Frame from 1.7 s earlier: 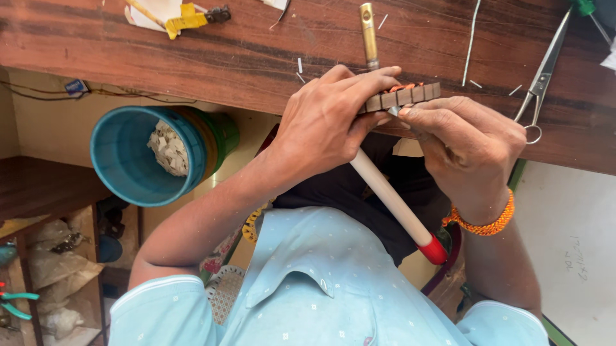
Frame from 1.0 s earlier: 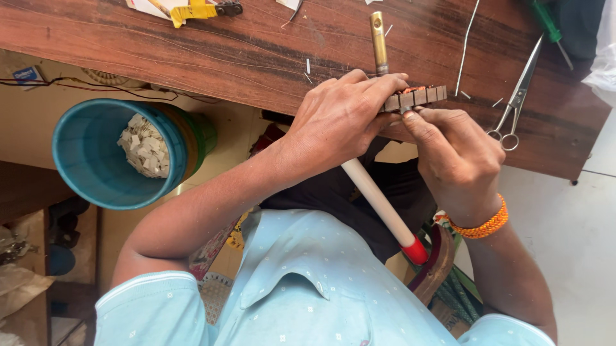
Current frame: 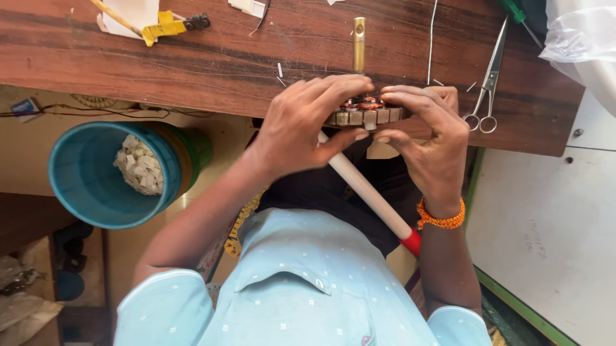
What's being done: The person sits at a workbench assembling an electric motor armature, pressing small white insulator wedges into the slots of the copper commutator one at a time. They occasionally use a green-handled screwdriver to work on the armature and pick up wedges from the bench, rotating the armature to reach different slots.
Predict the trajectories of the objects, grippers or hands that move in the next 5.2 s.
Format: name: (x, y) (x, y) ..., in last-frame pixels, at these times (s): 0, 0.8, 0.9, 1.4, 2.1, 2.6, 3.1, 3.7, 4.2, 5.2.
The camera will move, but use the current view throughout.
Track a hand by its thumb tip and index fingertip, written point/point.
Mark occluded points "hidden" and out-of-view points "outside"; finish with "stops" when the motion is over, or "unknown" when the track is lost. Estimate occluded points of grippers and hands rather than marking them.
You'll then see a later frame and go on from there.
copper-wound motor armature with brass shaft: (364, 113) (361, 123) (362, 121) (359, 123) (358, 123) (359, 124) (358, 129) (358, 125) (361, 117) (364, 129)
left hand: (364, 132)/(366, 87) (364, 144)/(358, 110) (368, 150)/(358, 110) (365, 147)/(358, 114) (355, 143)/(357, 118) (357, 144)/(358, 121) (354, 154)/(358, 124) (358, 151)/(357, 114) (354, 132)/(375, 98) (356, 159)/(381, 147)
right hand: (368, 133)/(387, 91) (363, 140)/(386, 102) (364, 139)/(386, 99) (361, 142)/(386, 104) (364, 141)/(378, 120) (369, 148)/(378, 124) (365, 151)/(378, 130) (367, 143)/(383, 126) (367, 126)/(382, 101) (395, 162)/(383, 157)

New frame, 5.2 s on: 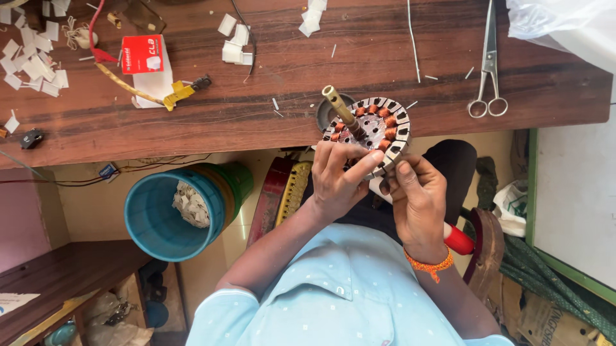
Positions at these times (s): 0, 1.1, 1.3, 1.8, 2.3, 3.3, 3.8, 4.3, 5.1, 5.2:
copper-wound motor armature with brass shaft: (367, 137) (371, 129) (373, 122) (345, 77) (371, 71) (392, 102) (363, 70) (345, 59) (345, 56) (346, 53)
small white insulator wedge: hidden hidden hidden (473, 153) (533, 195) (457, 141) (478, 157) (441, 141) (363, 79) (365, 78)
left hand: (368, 167)/(381, 153) (386, 175)/(394, 161) (379, 148)/(390, 139) (338, 89)/(338, 58) (380, 66)/(386, 72) (391, 119)/(378, 79) (353, 79)/(370, 51) (335, 61)/(350, 25) (344, 67)/(346, 2) (344, 67)/(353, 17)
right hand: (406, 163)/(394, 160) (399, 150)/(389, 145) (402, 141)/(393, 137) (477, 160)/(475, 155) (531, 199)/(534, 194) (466, 143)/(467, 138) (485, 160)/(485, 156) (444, 142)/(451, 131) (364, 71)/(374, 71) (366, 70)/(376, 70)

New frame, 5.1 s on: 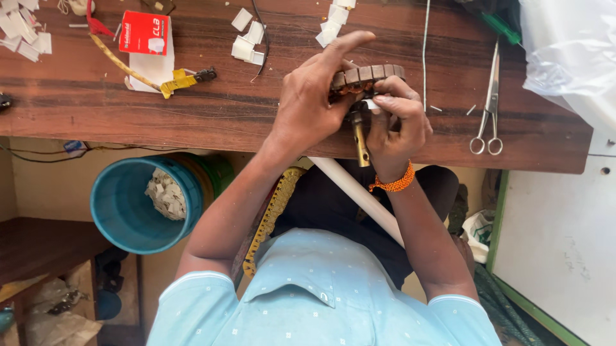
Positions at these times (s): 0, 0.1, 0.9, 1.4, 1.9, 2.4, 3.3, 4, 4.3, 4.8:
copper-wound motor armature with brass shaft: (360, 80) (360, 77) (362, 79) (360, 78) (362, 83) (368, 86) (371, 74) (356, 113) (357, 124) (359, 129)
small white insulator wedge: (372, 104) (374, 103) (391, 82) (377, 88) (375, 92) (380, 95) (374, 87) hidden hidden hidden
left hand: (356, 90)/(371, 30) (356, 90)/(375, 45) (360, 87)/(374, 63) (365, 91)/(374, 60) (363, 99)/(378, 68) (369, 100)/(371, 75) (374, 88)/(366, 74) (370, 133)/(354, 92) (362, 139)/(351, 111) (358, 153)/(354, 128)
right hand: (374, 97)/(384, 99) (376, 96)/(386, 98) (398, 80)/(405, 83) (386, 82)/(383, 82) (389, 93)/(386, 87) (395, 98)/(393, 95) (384, 90)/(377, 86) (364, 123)/(377, 88) (360, 140)/(372, 111) (367, 148)/(378, 128)

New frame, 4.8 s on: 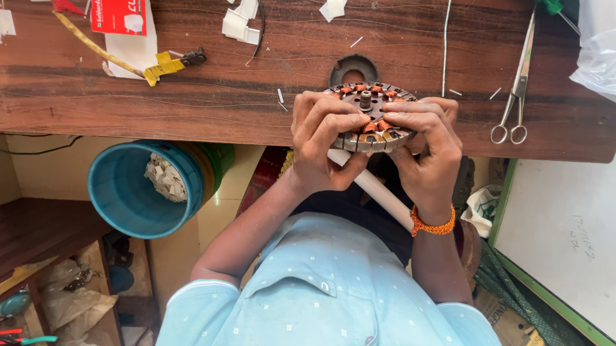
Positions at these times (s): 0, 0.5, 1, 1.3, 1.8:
copper-wound motor armature with brass shaft: (368, 117) (369, 115) (369, 114) (365, 105) (378, 73)
left hand: (366, 144)/(362, 118) (371, 140)/(363, 115) (370, 135)/(367, 108) (373, 118)/(365, 92) (380, 83)/(372, 56)
right hand: (376, 137)/(390, 116) (376, 131)/(391, 113) (391, 121)/(397, 107) (382, 125)/(400, 87) (404, 75)/(411, 45)

